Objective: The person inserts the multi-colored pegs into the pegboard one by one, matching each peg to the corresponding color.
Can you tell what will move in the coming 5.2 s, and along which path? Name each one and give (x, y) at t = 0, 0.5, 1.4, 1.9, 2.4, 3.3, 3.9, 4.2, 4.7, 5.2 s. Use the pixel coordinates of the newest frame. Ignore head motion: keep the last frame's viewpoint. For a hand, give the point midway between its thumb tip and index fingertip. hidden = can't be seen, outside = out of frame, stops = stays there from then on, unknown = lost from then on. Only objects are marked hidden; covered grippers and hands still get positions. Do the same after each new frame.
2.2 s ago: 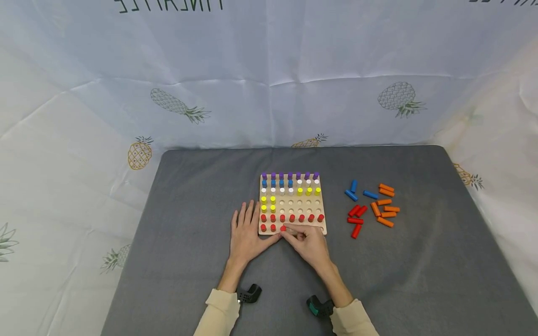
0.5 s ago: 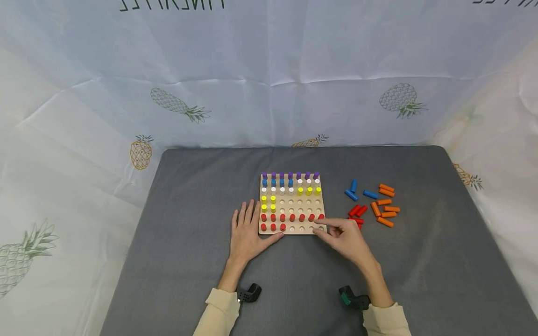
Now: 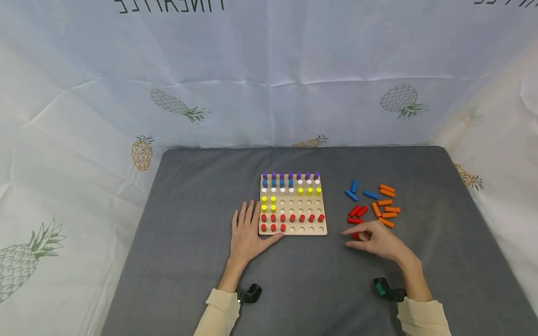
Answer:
red peg: (356, 235) (356, 234) (356, 232) (355, 228) (353, 224) (324, 223) (302, 227) (294, 230) stops
right hand: (347, 244) (356, 242) (356, 239) (356, 233) (352, 229) (322, 229) (299, 232) (293, 234) stops

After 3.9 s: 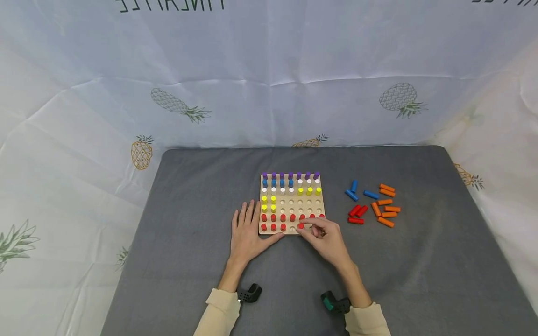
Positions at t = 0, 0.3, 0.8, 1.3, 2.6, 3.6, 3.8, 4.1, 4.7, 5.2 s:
right hand: (299, 231) (293, 233) (291, 232) (291, 231) (307, 228) (352, 226) stops

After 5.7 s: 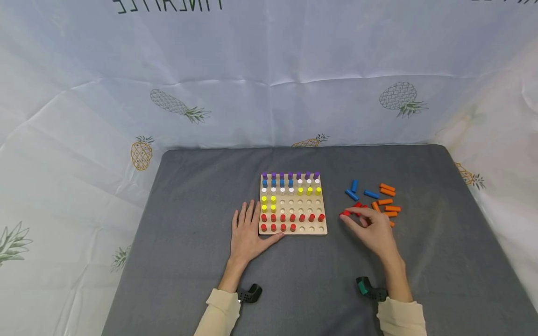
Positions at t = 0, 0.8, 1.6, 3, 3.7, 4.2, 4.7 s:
red peg: (346, 214) (317, 225) (303, 230) stops
right hand: (345, 219) (316, 230) (301, 235) (301, 229) (331, 217) (352, 214) (354, 215)

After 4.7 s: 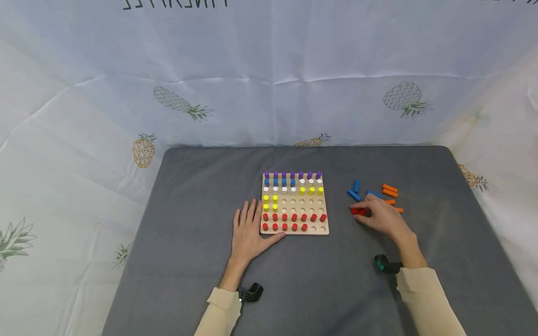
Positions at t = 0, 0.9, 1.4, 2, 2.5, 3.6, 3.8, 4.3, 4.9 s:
red peg: (355, 211) (346, 208) (347, 209) (337, 217) (320, 225) (315, 226) stops
right hand: (355, 215) (348, 212) (347, 213) (337, 223) (321, 231) (316, 233) (315, 233) (319, 233) (359, 224)

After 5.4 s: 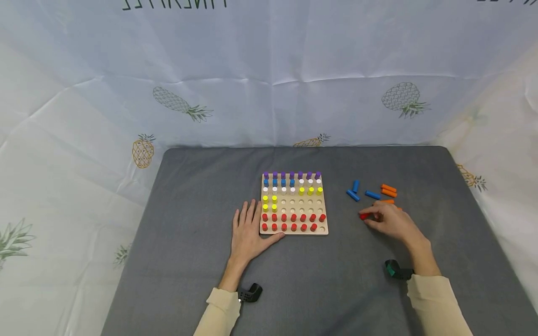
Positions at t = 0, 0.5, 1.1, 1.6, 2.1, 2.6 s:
red peg: (365, 216) (364, 216) (351, 216) (333, 224) (325, 229) hidden
right hand: (365, 221) (364, 221) (351, 222) (334, 230) (325, 235) unknown

